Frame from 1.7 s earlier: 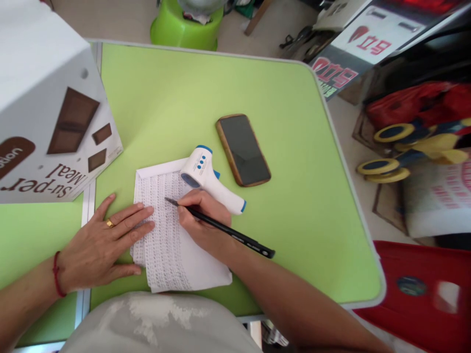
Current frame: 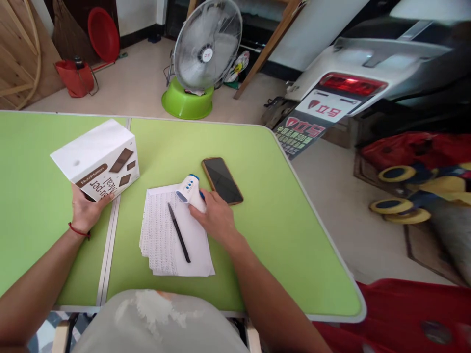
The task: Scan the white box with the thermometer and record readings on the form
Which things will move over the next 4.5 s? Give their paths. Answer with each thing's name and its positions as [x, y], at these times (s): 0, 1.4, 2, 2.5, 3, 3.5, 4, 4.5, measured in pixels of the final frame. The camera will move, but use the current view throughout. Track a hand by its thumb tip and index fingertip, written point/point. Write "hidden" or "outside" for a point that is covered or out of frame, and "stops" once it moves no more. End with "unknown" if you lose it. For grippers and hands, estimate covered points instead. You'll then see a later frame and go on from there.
white and blue infrared thermometer: [194, 194] [162, 229] stops
right hand: [192, 205]/[196, 192] [152, 250]/[161, 246] [153, 252]/[159, 246] [153, 252]/[158, 247] [153, 252]/[159, 249] stops

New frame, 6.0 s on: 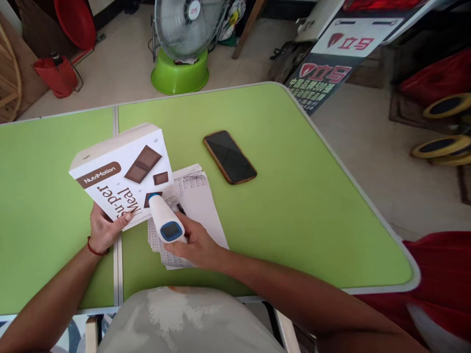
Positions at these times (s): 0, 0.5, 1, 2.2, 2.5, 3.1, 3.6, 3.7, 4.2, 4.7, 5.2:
white Super Meal box: [124, 176] [97, 162] [108, 155] stops
white and blue infrared thermometer: [167, 221] [192, 180] [191, 176] [196, 180] stops
black pen: [182, 211] [182, 211] [182, 211] [196, 207] [202, 204] [197, 205] stops
left hand: [131, 213]/[119, 198] [121, 196]/[100, 183] [118, 205]/[56, 191] [207, 267]/[209, 264] [202, 265]/[210, 268] [204, 269]/[211, 270] stops
right hand: [164, 247]/[163, 230] [189, 194]/[193, 178] [187, 194]/[190, 185] [178, 199]/[173, 198] [181, 202]/[177, 202] [180, 200]/[175, 199] [179, 201]/[174, 202] stops

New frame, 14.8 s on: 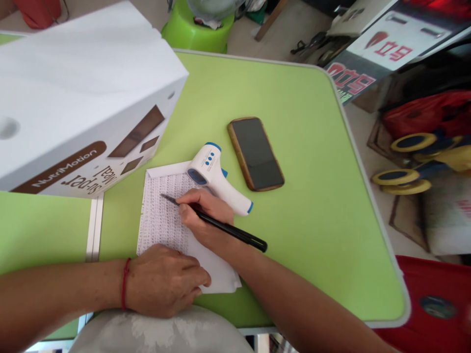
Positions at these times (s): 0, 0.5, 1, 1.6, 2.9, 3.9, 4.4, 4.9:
white and blue infrared thermometer: [215, 176] [215, 176] [215, 176] [215, 176] [215, 176] [215, 176] [204, 170] [220, 176]
black pen: [215, 222] [216, 223] [217, 222] [216, 223] [216, 223] [198, 222] [182, 218] [182, 218]
left hand: [197, 286]/[203, 286] [197, 286]/[202, 287] [196, 286]/[202, 287] [197, 286]/[201, 286] [197, 285]/[200, 287] [190, 280]/[196, 276] unknown
right hand: [184, 205]/[176, 206] [184, 205]/[176, 206] [185, 204]/[178, 205] [184, 205]/[177, 208] [184, 207]/[177, 209] [182, 204]/[171, 203] [196, 184]/[200, 166] [196, 201]/[203, 180]

